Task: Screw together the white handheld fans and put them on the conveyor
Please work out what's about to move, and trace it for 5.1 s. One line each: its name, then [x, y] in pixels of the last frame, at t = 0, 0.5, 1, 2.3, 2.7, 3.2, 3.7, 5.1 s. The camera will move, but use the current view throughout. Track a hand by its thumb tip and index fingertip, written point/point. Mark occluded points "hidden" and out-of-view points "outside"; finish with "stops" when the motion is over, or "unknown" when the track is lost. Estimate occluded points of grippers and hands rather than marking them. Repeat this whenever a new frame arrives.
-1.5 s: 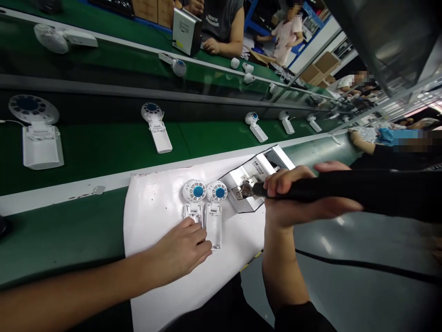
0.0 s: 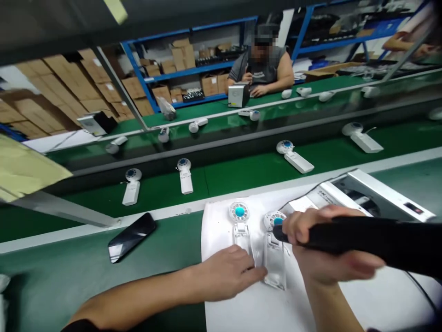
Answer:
black electric screwdriver: [359, 240] hidden hidden [277, 210] [274, 209] [381, 215] [306, 219] hidden
white handheld fan: [241, 232] [210, 176] [199, 180] stops
white handheld fan: [184, 175] [184, 175] [173, 187] [251, 242] [249, 245] [250, 240] [249, 241] [146, 195]
left hand: [248, 270]/[262, 265] [205, 187]/[208, 178] [162, 186]/[161, 177] [262, 298]/[274, 298] [261, 300]/[277, 303] [255, 296]/[277, 299] [259, 297]/[276, 296] [180, 199]/[175, 198]

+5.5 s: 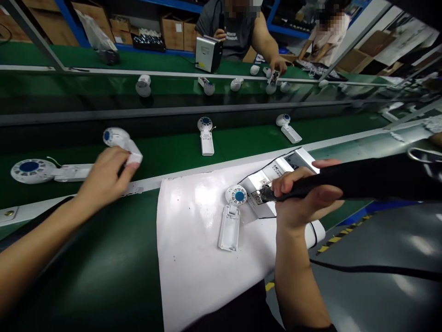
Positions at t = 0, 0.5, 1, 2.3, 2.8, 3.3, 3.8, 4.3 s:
black electric screwdriver: [352, 183] [273, 181] [236, 176] [276, 211] [210, 182] [282, 183] [345, 183] [232, 190]
white handheld fan: [123, 146] [210, 210] [209, 213] stops
white handheld fan: [206, 136] [206, 136] [206, 136] [174, 196] [180, 217] [185, 228] [190, 215] [189, 216]
left hand: [140, 167]/[139, 168] [216, 256]/[212, 253] [213, 254]/[211, 255] [190, 236]/[207, 230] [207, 265]/[214, 252] [205, 266]/[216, 251] [199, 261]/[215, 253] [202, 262]/[217, 251]
right hand: [340, 185]/[313, 167] [273, 197]/[243, 174] [212, 195]/[212, 178] [340, 245]/[270, 188] [200, 207]/[190, 179] unknown

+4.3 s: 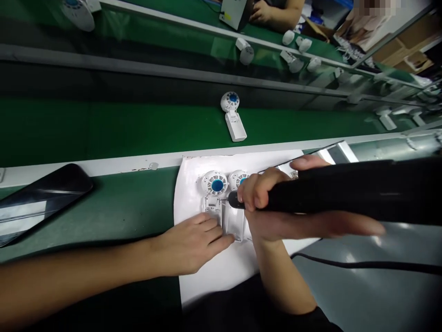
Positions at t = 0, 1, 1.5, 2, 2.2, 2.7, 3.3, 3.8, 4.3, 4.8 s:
black electric screwdriver: [338, 192] [408, 193] [436, 193] [391, 225] [349, 187] [277, 173] outside [366, 200] [311, 175] [414, 195]
white handheld fan: [213, 201] [191, 171] [101, 121] [101, 121] [101, 121] [101, 121] hidden hidden hidden hidden
white handheld fan: [233, 115] [233, 115] [211, 112] [219, 191] [219, 202] [216, 202] [220, 200] [219, 200] [218, 201] [212, 194]
left hand: [217, 245]/[234, 237] [197, 211]/[217, 197] [193, 141]/[187, 135] [216, 237]/[213, 238] [217, 249]/[214, 246] [217, 250]/[212, 249] [215, 248]/[210, 250] [216, 249]/[212, 247] [218, 250]/[213, 247] [210, 233]/[209, 232]

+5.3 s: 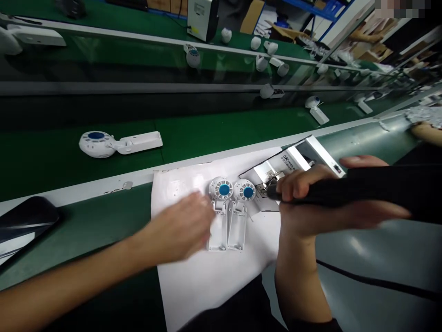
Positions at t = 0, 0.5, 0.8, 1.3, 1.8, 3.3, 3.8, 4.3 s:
black electric screwdriver: [356, 192] [313, 186] [290, 175] [347, 189] [368, 187] [361, 196] [383, 227] [404, 257]
white handheld fan: [240, 214] [240, 214] [240, 214] [240, 214] [240, 206] [240, 210] [240, 210] [137, 134]
white handheld fan: [219, 212] [218, 210] [218, 211] [198, 185] [70, 159] stops
left hand: [204, 224]/[209, 208] [213, 249]/[221, 247] [214, 250]/[222, 246] [200, 216]/[208, 211] [238, 251]/[235, 241] [239, 249]/[234, 250] [235, 251]/[229, 257] [174, 139]/[163, 142]
right hand: [410, 208]/[339, 165] [312, 198]/[271, 172] [280, 191]/[252, 173] [376, 207]/[321, 151] [417, 195]/[346, 160] [359, 203]/[310, 179] unknown

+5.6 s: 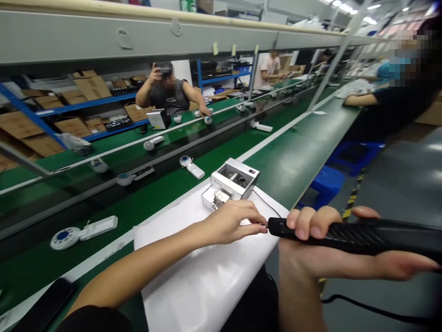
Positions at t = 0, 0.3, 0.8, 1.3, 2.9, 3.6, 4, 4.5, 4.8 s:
black electric screwdriver: [356, 236] [329, 228] [353, 240] [312, 220] [191, 197] [210, 187] [196, 195] [199, 192] [215, 184]
white handheld fan: [192, 167] [192, 167] [192, 167] [165, 182] [188, 233] stops
left hand: [269, 233]/[268, 228] [259, 226]/[259, 225] [252, 196]/[253, 197] [181, 190]/[178, 188] [212, 275]/[209, 278] [213, 275]/[208, 278] [214, 275]/[210, 275] [214, 276]/[209, 277] [213, 274]/[207, 279]
right hand: outside/[352, 208] [408, 233]/[339, 202] [440, 244]/[368, 207] [355, 209]/[335, 183] [177, 220]/[177, 212] [210, 186]/[207, 178] [191, 202]/[191, 195] [191, 199]/[193, 198] [213, 186]/[213, 176]

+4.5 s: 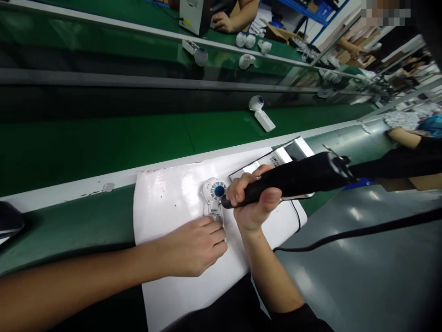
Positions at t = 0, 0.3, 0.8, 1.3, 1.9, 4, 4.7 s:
black electric screwdriver: [290, 181] [387, 202] [321, 213] [297, 203] [373, 190] hidden [305, 216]
right hand: [276, 187]/[255, 177] [426, 219]/[354, 173] [358, 241]/[293, 188] [283, 217]/[254, 192] outside/[362, 162] unknown

